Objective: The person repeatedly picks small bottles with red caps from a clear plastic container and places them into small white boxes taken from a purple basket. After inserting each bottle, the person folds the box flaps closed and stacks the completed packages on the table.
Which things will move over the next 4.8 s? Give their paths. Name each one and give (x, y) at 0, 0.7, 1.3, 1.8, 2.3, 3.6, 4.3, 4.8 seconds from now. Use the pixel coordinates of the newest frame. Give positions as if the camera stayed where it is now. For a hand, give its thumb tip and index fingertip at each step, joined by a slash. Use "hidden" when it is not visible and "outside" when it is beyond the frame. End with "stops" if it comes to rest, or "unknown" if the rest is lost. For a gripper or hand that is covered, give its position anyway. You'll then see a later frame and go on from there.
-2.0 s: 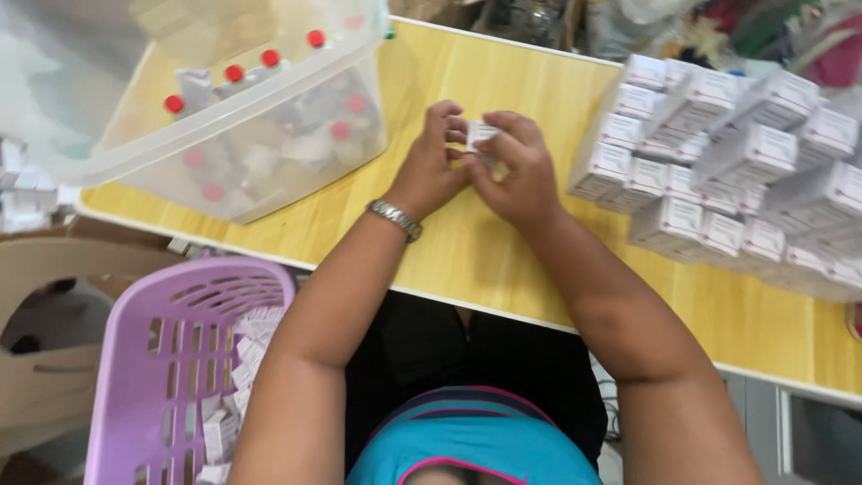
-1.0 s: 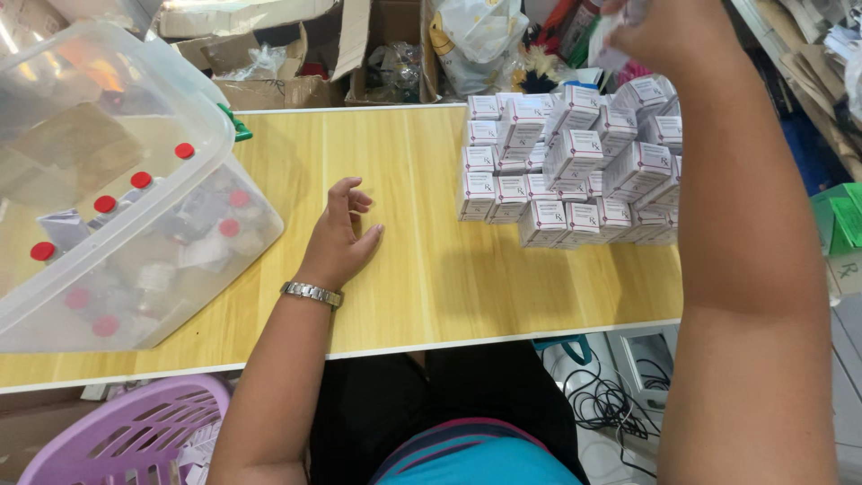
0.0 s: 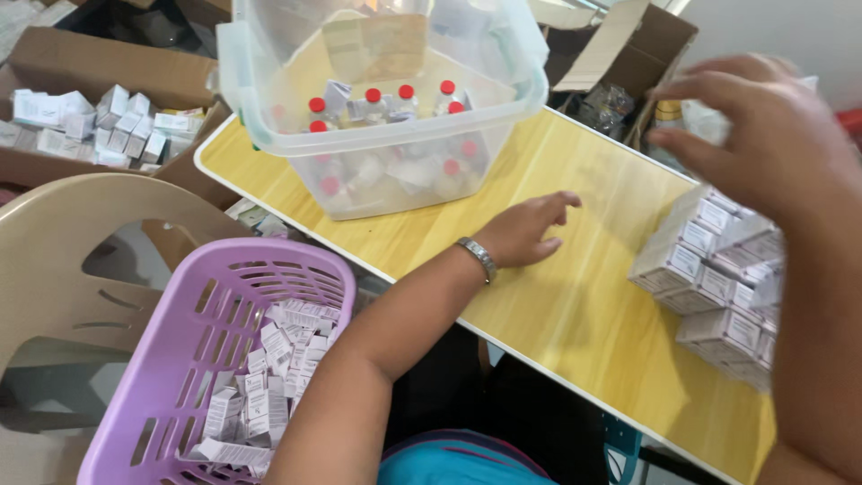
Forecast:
small clear bottle with red cap: hidden hidden hidden hidden outside (567, 218) (542, 177) (543, 177)
folded paper leaflet: hidden hidden hidden hidden outside (581, 196) (554, 185) (529, 177)
left hand: (558, 241)/(576, 205) (574, 259)/(590, 256) (583, 260)/(588, 259) (587, 254)/(592, 253) (569, 213)/(577, 189) (567, 238)/(578, 206) (555, 197)/(537, 175) (543, 196)/(533, 163)
right hand: (658, 146)/(661, 105) (473, 120)/(451, 135) (450, 58)/(432, 58) (478, 109)/(467, 103) outside (608, 157)/(567, 169) (573, 170)/(554, 172) (542, 191)/(553, 173)

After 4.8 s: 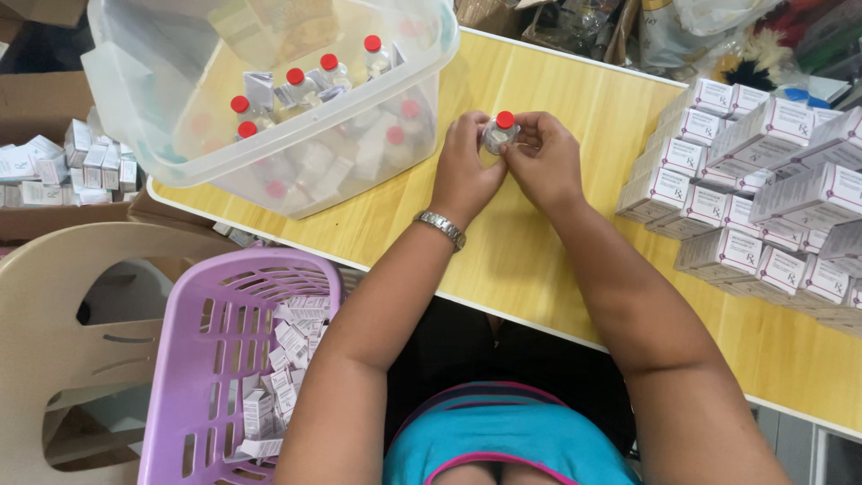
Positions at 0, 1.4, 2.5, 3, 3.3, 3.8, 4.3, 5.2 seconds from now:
small clear bottle with red cap: (500, 133) (492, 155) stops
white medicine box: hidden hidden hidden hidden hidden (247, 336) (419, 241) (521, 217)
left hand: (507, 152)/(487, 119) (371, 263)/(359, 236) (293, 294)/(266, 298) (245, 346)/(218, 353) (300, 330)/(265, 323) (241, 371)/(232, 332) (444, 299)/(387, 206) (548, 235)/(510, 199)
right hand: (505, 146)/(515, 123) (483, 180)/(478, 160) (339, 378)/(310, 373) (314, 366)/(286, 356) (341, 347)/(313, 336) (342, 340)/(318, 329) (471, 234)/(472, 178) (543, 233)/(554, 209)

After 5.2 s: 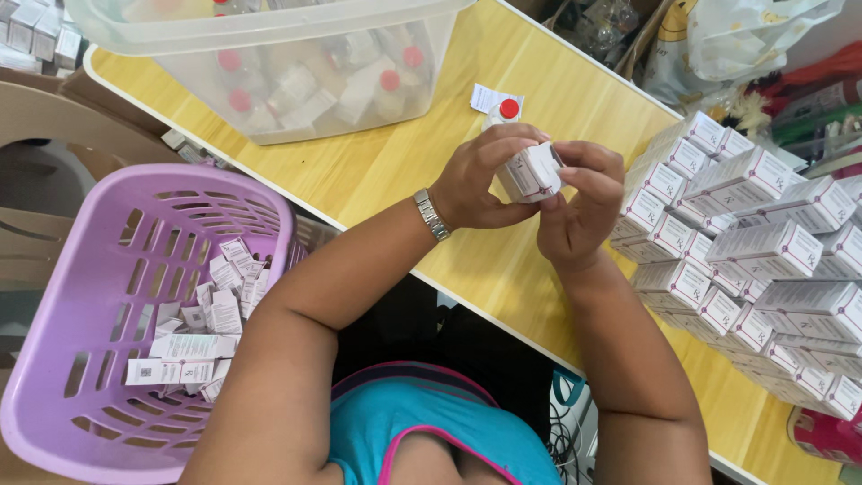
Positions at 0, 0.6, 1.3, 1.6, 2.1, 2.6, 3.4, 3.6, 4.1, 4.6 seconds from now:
folded paper leaflet: (490, 101) (490, 101) (490, 101) (490, 101) (490, 101) (490, 101) (490, 101) (490, 101) (490, 101) (533, 123)
white medicine box: (531, 172) (541, 183) (528, 182) (502, 138) (542, 159) (567, 174) (530, 157) (483, 128) (482, 139) (482, 140)
left hand: (547, 202)/(529, 147) (540, 192)/(527, 188) (546, 199)/(543, 185) (502, 131)/(503, 90) (521, 141)/(525, 122) (558, 218)/(576, 154) (536, 194)/(523, 141) (502, 164)/(475, 107) (488, 167)/(476, 108) (489, 163)/(478, 109)
right hand: (551, 190)/(566, 170) (555, 206)/(579, 181) (563, 167)/(564, 157) (557, 178)/(561, 128) (588, 161)/(604, 150) (581, 144)/(587, 122) (595, 150)/(599, 129) (598, 133)/(605, 109) (524, 110)/(538, 87) (527, 131)/(543, 117)

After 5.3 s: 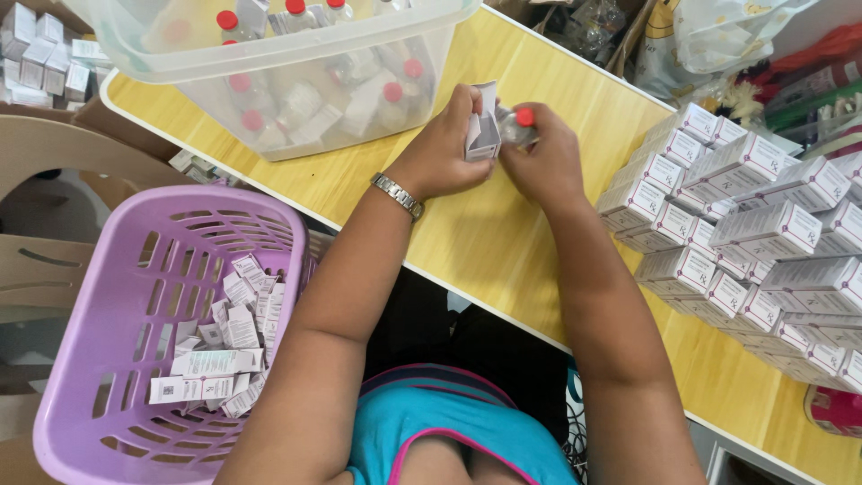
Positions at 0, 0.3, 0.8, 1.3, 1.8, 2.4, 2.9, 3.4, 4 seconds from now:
small clear bottle with red cap: (519, 127) (566, 111) (543, 142) (531, 137) (516, 133) (514, 131) (513, 133) (508, 140) hidden
white medicine box: (482, 127) (499, 137) (505, 144) (507, 152) (502, 147) (501, 144) (507, 141) (503, 138) (500, 147)
left hand: (490, 160)/(475, 112) (506, 177)/(489, 123) (516, 183)/(494, 130) (518, 189)/(503, 133) (514, 178)/(496, 121) (506, 173)/(494, 117) (500, 159)/(493, 111) (501, 165)/(497, 126) (509, 163)/(492, 99)
right hand: (505, 139)/(520, 110) (540, 139)/(558, 93) (515, 179)/(522, 134) (511, 174)/(527, 125) (503, 160)/(521, 123) (504, 149)/(520, 126) (496, 154)/(512, 136) (553, 119)/(550, 99) (512, 147)/(502, 114)

